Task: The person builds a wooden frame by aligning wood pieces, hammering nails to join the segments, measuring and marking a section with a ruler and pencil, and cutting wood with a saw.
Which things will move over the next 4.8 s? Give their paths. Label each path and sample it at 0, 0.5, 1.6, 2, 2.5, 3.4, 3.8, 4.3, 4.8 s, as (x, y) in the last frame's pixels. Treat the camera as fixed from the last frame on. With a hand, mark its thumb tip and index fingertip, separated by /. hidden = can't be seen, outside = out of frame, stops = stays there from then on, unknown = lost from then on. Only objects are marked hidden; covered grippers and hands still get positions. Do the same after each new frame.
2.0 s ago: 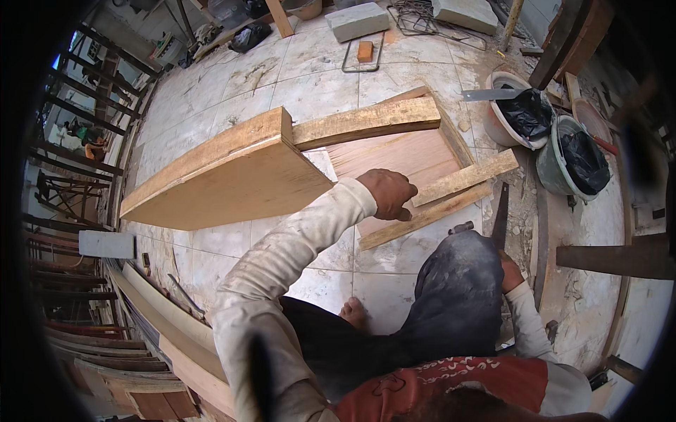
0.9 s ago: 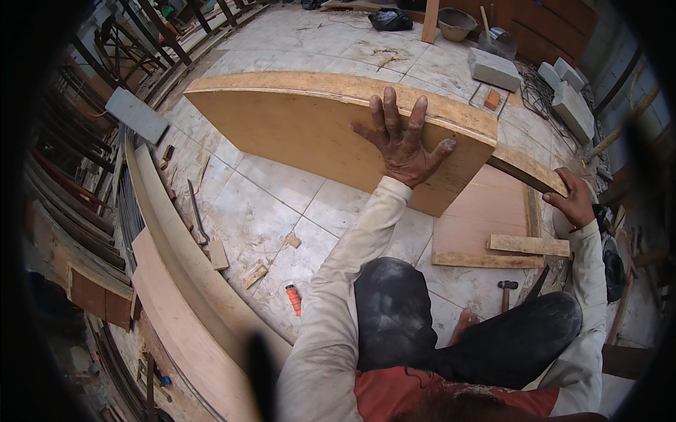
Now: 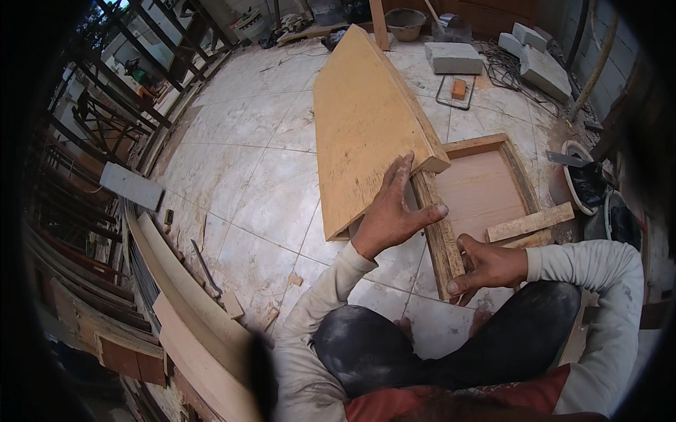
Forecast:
large plywood panel with wooden frame: (364, 127) (346, 134) (294, 193) (289, 217) (296, 234) (320, 163) (324, 162) (316, 167) (313, 194)
short wooden strip: (530, 223) (530, 223) (530, 223) (530, 223) (530, 223) (530, 223) (527, 223) (517, 222) (426, 242)
left hand: (436, 202)/(405, 156) (388, 222)/(374, 198) (238, 347)/(226, 330) (252, 317)/(224, 317) (224, 345)/(230, 316) (240, 252)/(233, 248) (242, 247)/(235, 242) (244, 250)/(238, 244) (252, 255)/(244, 248)
right hand: (447, 287)/(449, 264) (438, 272)/(432, 278) (322, 137)/(315, 141) (301, 149)/(302, 150) (326, 138)/(328, 152) (470, 191)/(464, 176) (540, 232)/(528, 213) (522, 243)/(515, 214) (447, 255)/(426, 230)

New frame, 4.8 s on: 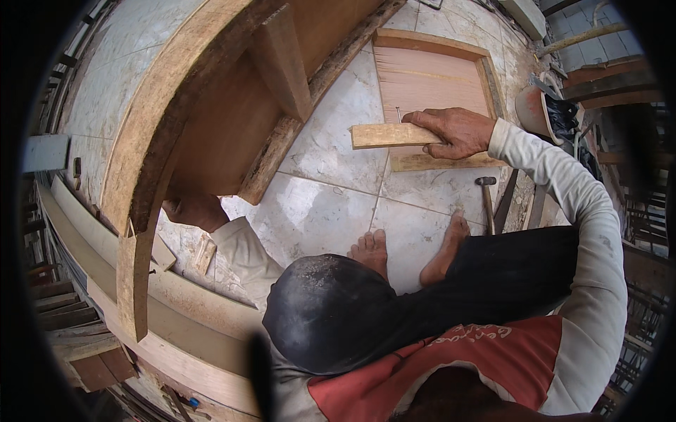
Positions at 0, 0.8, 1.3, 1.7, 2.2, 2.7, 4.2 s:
large plywood panel with wooden frame: (248, 79) (238, 100) (220, 145) (217, 144) (223, 142) (221, 155) (221, 155)
short wooden strip: (407, 135) (254, 181) (248, 194) (242, 201) (245, 191) (248, 185) (250, 198)
left hand: (171, 178)/(160, 170) (181, 180)/(183, 171) (182, 176)/(183, 173) (177, 179)/(175, 169) (188, 196)/(178, 208) (260, 176)/(250, 169) (253, 179)/(249, 167)
right hand: (433, 153)/(408, 122) (259, 191)/(236, 197) (298, 142)/(280, 132) (282, 151)/(263, 144) (281, 154)/(265, 142) (284, 151)/(268, 141) (478, 218)/(483, 205)

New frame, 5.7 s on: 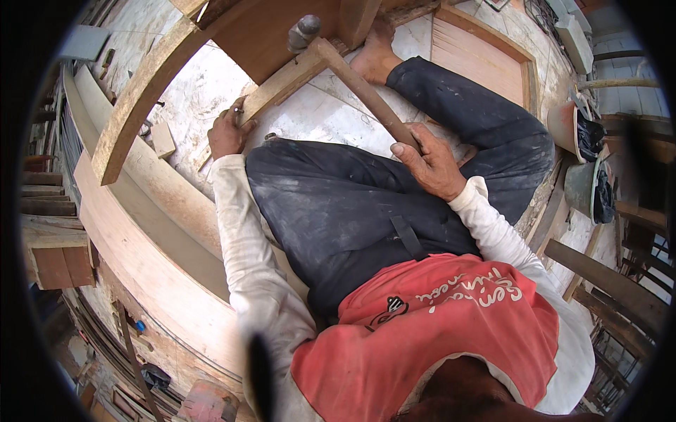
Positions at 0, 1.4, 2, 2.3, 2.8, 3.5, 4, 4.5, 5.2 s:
wooden-handled hammer: (357, 84) (341, 79) (339, 83) (353, 68) (340, 73) (479, 66) (346, 65) (326, 85) (324, 87)
right hand: (394, 150)/(397, 133) (370, 124)/(376, 115) (368, 128)/(375, 120) (371, 128)/(378, 107) (363, 120)/(376, 117) (365, 111)/(379, 100) (355, 113)/(369, 103) (348, 119)/(366, 115) (351, 121)/(366, 114)

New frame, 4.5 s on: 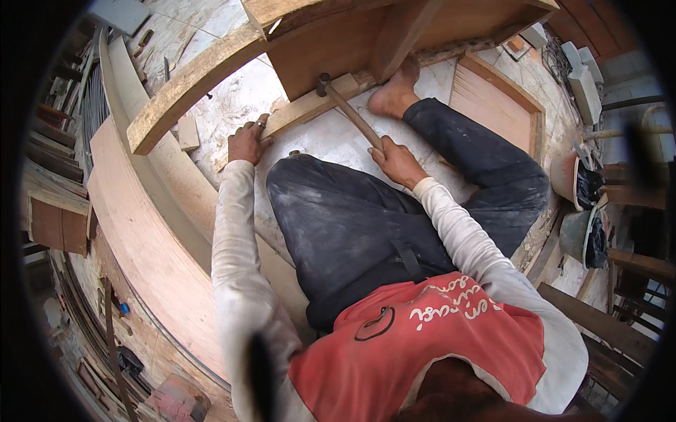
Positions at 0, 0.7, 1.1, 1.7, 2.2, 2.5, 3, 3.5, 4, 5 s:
short wooden strip: (289, 116) (292, 114) (295, 109) (293, 110) (292, 112) (310, 109) (325, 106) (285, 118) stops
wooden-handled hammer: (352, 114) (349, 116) (366, 154) (375, 167) (375, 167) (375, 167) (375, 167) (369, 162) (392, 143) (400, 92)
small metal nail: hidden hidden hidden hidden hidden hidden (470, 154) (315, 81) (321, 84) (338, 85)
left hand: (270, 140)/(265, 116) (270, 140)/(263, 115) (257, 144)/(252, 115) (244, 137)/(224, 123) (252, 152)/(245, 149) (274, 145)/(266, 135) (474, 148)/(471, 141) (330, 76)/(324, 71) (332, 80)/(325, 76) (342, 82)/(337, 77)
right hand: (370, 149)/(385, 148) (371, 151)/(386, 147) (402, 186)/(410, 182) (609, 233)/(609, 229) (569, 216)/(567, 215) (576, 209)/(574, 209) (476, 162)/(466, 158) (393, 186)/(394, 171) (414, 173)/(412, 161) (422, 136)/(422, 125)

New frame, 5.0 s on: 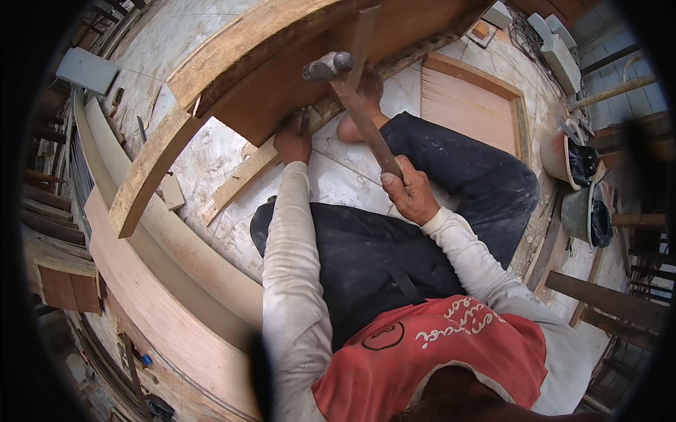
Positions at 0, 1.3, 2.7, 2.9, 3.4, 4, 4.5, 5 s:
wooden-handled hammer: (361, 118) (548, 185) (537, 122) (338, 137) (344, 133) (475, 148) (495, 244) (494, 231)
left hand: (306, 116)/(301, 111) (303, 134)/(297, 132) (300, 133)/(297, 129) (300, 133)/(296, 129) (301, 133)/(296, 129) (298, 137)/(293, 128) (264, 176)/(259, 169) (179, 206)/(177, 192)
right hand: (390, 163)/(391, 149) (444, 188)/(428, 167) (422, 171)/(411, 168) (361, 169)/(374, 174) (365, 173)/(374, 174) (494, 208)/(483, 210) (477, 264)/(481, 258) (386, 72)/(385, 74)

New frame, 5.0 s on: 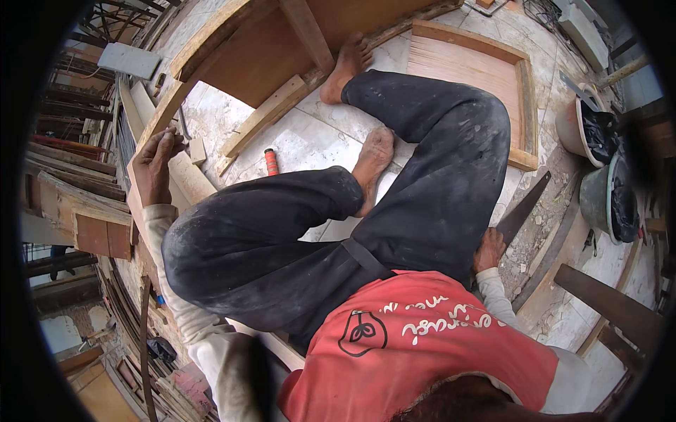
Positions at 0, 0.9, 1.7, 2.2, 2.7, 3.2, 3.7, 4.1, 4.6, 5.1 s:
large plywood panel with wooden frame: (285, 42) (285, 42) (285, 42) (285, 42) (285, 42) (285, 42) (285, 42) (285, 42) (309, 9) (303, 23)
short wooden strip: (261, 119) (261, 119) (273, 109) (275, 114) (275, 115) (275, 115) (273, 114) (260, 89) (248, 96) (248, 96)
wooden-handled hammer: (484, 193) (464, 149) (464, 149) hidden (344, 88) (349, 90) (387, 143) (376, 169) (376, 164) (379, 163)
left hand: (171, 130)/(176, 126) (306, 133)/(316, 126) (277, 117)/(261, 108) (286, 119)/(263, 111) (284, 119)/(259, 110) (284, 118)/(260, 110) (280, 117)/(258, 105) (239, 104)/(233, 95) (226, 52)/(206, 21) (239, 41)/outside
right hand: (354, 35)/(364, 39) (366, 173)/(376, 169) (493, 232)/(496, 231) outside (339, 111)/(347, 122) (334, 108)/(349, 117) (423, 146)/(431, 131) (416, 166)/(408, 157) (417, 157)/(413, 150) (417, 151)/(414, 141)

